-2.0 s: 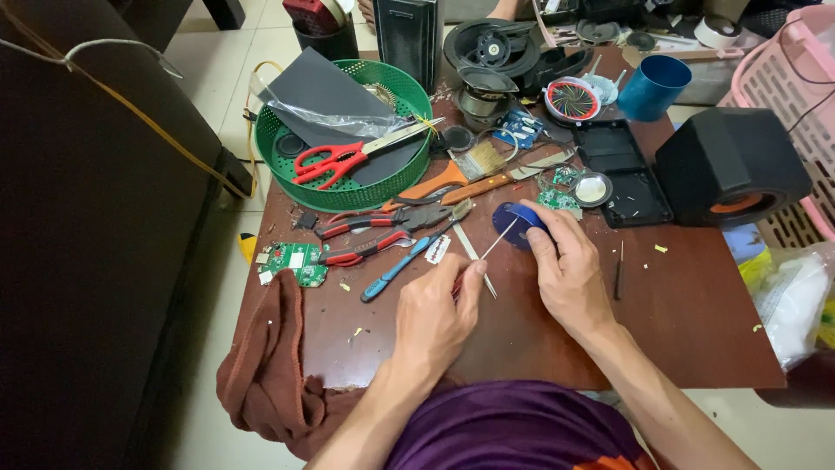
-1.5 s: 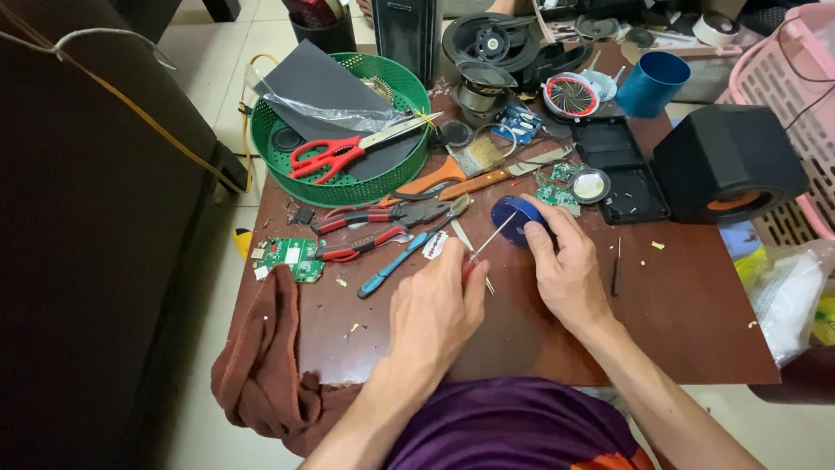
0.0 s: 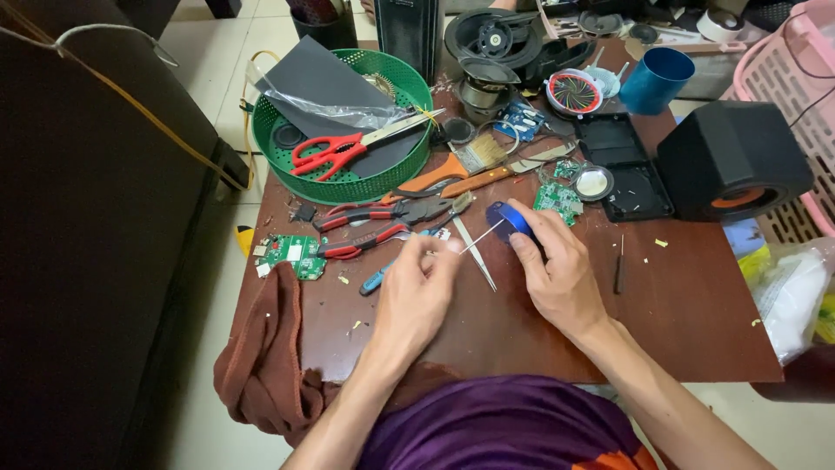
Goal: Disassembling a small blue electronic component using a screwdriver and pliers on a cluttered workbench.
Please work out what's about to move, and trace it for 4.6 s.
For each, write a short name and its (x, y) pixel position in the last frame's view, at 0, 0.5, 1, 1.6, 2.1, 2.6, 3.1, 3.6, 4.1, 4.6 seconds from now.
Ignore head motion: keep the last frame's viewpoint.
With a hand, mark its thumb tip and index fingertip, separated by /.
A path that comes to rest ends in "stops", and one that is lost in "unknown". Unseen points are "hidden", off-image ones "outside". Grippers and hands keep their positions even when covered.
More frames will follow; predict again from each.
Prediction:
left hand: (459, 249)/(452, 259) (468, 269)/(441, 260) (472, 274)/(446, 264) (461, 258)/(448, 267) (457, 270)/(443, 260) (451, 256)/(459, 264) (451, 254)/(452, 275) (456, 254)/(451, 283) (448, 251)/(451, 279) (459, 256)/(450, 262)

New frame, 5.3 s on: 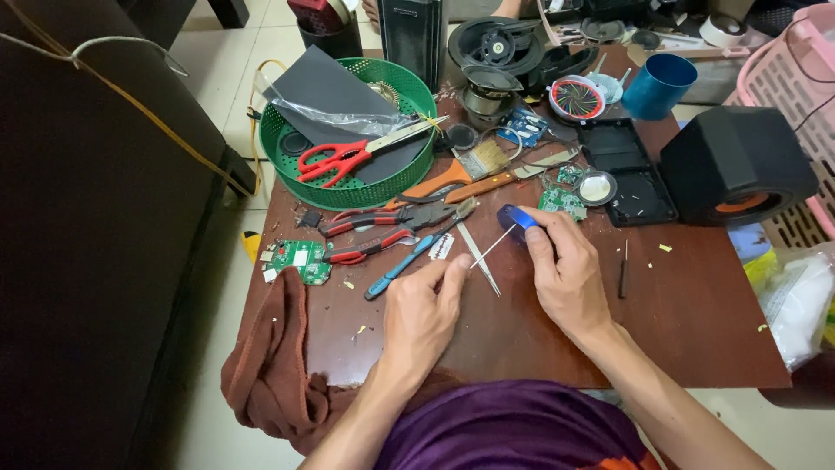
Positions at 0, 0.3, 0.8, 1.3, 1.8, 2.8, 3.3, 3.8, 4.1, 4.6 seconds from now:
red-handled screwdriver: (475, 262) (470, 262) (478, 260) (475, 263) (472, 261) (474, 261) (468, 261) (425, 241) (435, 241) (442, 243)
left hand: (461, 263)/(458, 286) (475, 273)/(449, 274) (466, 262)/(453, 292) (463, 259)/(458, 281) (479, 278)/(458, 266) (462, 260)/(467, 278) (457, 260)/(463, 271) (410, 248)/(426, 254) (419, 248)/(436, 261) (431, 251)/(438, 269)
right hand: (533, 225)/(517, 209) (528, 225)/(514, 209) (533, 225)/(518, 215) (533, 227)/(526, 218) (531, 226)/(523, 219) (536, 227)/(542, 220) (500, 244)/(518, 233) (450, 261)/(453, 259) (482, 233)/(480, 243) (627, 198)/(638, 188)

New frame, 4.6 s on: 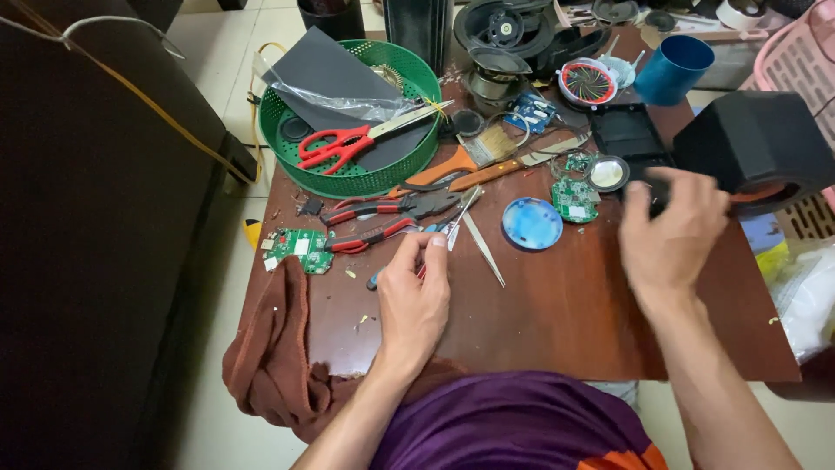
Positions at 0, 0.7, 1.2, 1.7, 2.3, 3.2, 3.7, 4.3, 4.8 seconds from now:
round blue plastic housing: (532, 223) (531, 226) (517, 241) (517, 240) (518, 239) (518, 215) (520, 219) (516, 217) (517, 254)
red-handled screwdriver: (447, 232) (455, 241) hidden hidden hidden (405, 216) (395, 251) stops
silver tweezers: (483, 247) (483, 247) (483, 247) (483, 247) (483, 247) (483, 247) (481, 249) (463, 241) (480, 283)
left hand: (436, 240)/(444, 258) (448, 245)/(455, 249) (492, 264)/(489, 258) (500, 267)/(491, 275) (496, 263)/(490, 268) (402, 248)/(398, 222) (480, 250)/(472, 255) (475, 242)/(474, 244) (491, 271)/(487, 271)
right hand: (640, 186)/(652, 175) (505, 250)/(544, 197) (495, 260)/(526, 214) (502, 261)/(526, 212) (501, 261)/(529, 216) (508, 243)/(514, 229) (484, 275)/(509, 277) (504, 241)/(526, 201) (502, 280)/(526, 217)

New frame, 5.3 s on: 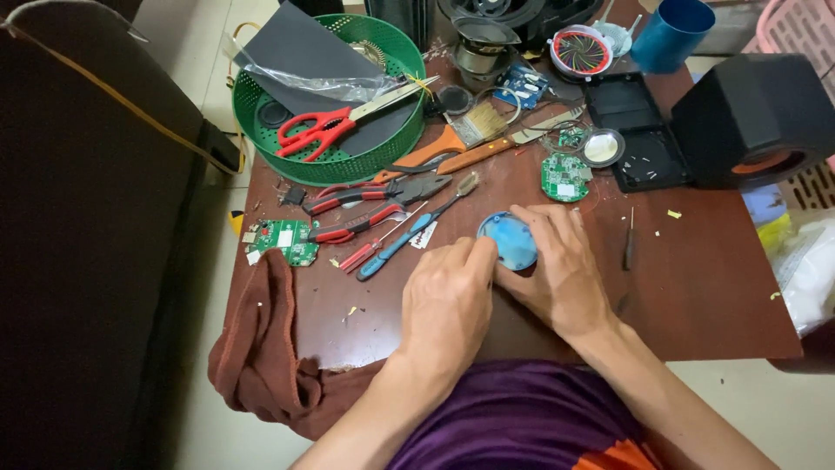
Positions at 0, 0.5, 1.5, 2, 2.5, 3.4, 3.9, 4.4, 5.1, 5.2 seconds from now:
round blue plastic housing: (508, 242) (509, 241) (506, 237) (509, 236) (506, 237) (509, 240) (511, 223) stops
silver tweezers: hidden hidden hidden hidden hidden (482, 251) (458, 265) (465, 267) (469, 272) (471, 271)
left hand: (471, 259)/(480, 273) (481, 255)/(484, 268) (492, 270)/(492, 281) (492, 265)/(495, 274) (494, 266)/(488, 276) (486, 250)/(477, 251) (479, 260)/(472, 255) (484, 259)/(479, 256) stops
right hand: (495, 261)/(512, 210) (498, 260)/(514, 208) (501, 259)/(513, 204) (508, 255)/(515, 204) (507, 263)/(514, 208) (489, 257)/(513, 210) (485, 253)/(529, 173) (482, 252)/(534, 193) (482, 257)/(512, 197) (484, 258)/(513, 199)

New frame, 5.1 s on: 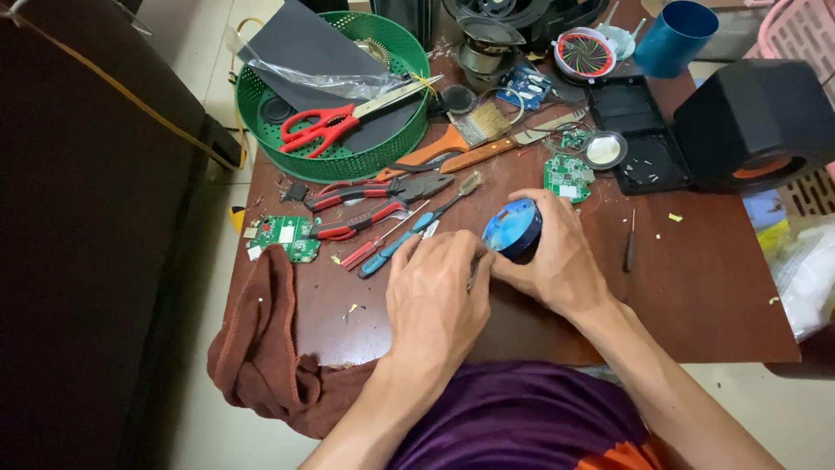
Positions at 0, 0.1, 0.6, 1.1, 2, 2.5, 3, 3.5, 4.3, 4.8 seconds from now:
round blue plastic housing: (513, 230) (514, 230) (515, 233) (512, 233) (530, 209) (535, 211) (537, 207) (534, 212) stops
silver tweezers: (474, 270) (476, 269) hidden hidden (450, 255) (473, 251) stops
blue toothbrush: (421, 223) (421, 223) (421, 223) (421, 223) (421, 223) (428, 221) (499, 254) (503, 261) (486, 246) (495, 243)
left hand: (489, 258)/(479, 258) (489, 257)/(480, 259) (492, 261)/(484, 262) (492, 267)/(487, 268) (480, 270)/(461, 248) (422, 245)/(414, 228) (484, 270)/(477, 270) (491, 275)/(477, 289) (467, 268)/(465, 270) (481, 262)/(494, 229)
right hand: (483, 257)/(514, 198) (485, 258)/(515, 199) (487, 269)/(509, 204) (498, 272)/(506, 199) (496, 234)/(557, 166) (501, 236)/(555, 171) (494, 234)/(561, 172) (495, 239)/(554, 176) (502, 238)/(557, 177) (503, 245)/(545, 178)

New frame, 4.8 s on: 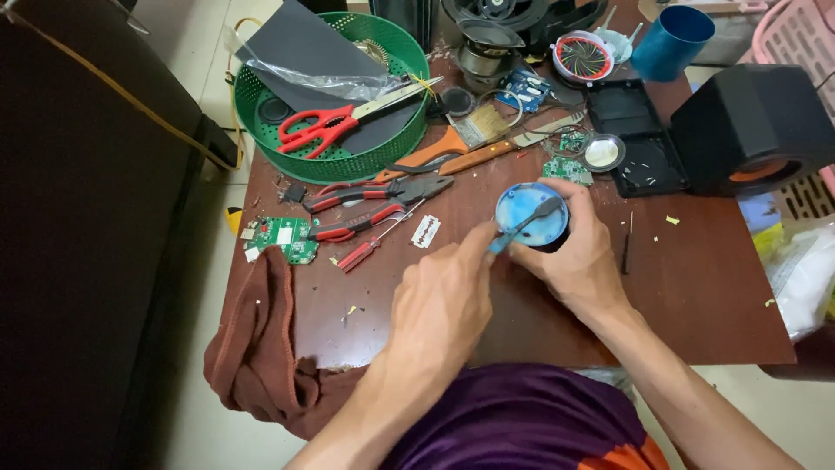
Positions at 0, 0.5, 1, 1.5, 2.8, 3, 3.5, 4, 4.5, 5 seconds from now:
round blue plastic housing: (531, 215) (538, 205) (517, 212) (516, 207) (490, 202) (456, 185) (449, 187) (475, 195) (466, 214) (463, 215)
blue toothbrush: (496, 245) (490, 233) (474, 212) (473, 209) (475, 217) (424, 198) (414, 201) (435, 200) (428, 196) (439, 204)
left hand: (481, 264)/(494, 231) (470, 243)/(490, 240) (496, 228)/(493, 231) (494, 230)/(495, 236) (479, 235)/(469, 228) (448, 220)/(442, 218) (439, 218)/(432, 217) (453, 221)/(451, 224) (440, 227)/(447, 219) (446, 225)/(454, 222)
right hand: (503, 247)/(544, 181) (502, 239)/(546, 169) (495, 252)/(531, 186) (499, 247)/(539, 189) (512, 228)/(514, 201) (518, 221)/(511, 207) (496, 162)/(494, 162) (630, 176)/(629, 176) (501, 217)/(508, 182) (451, 245)/(472, 179)

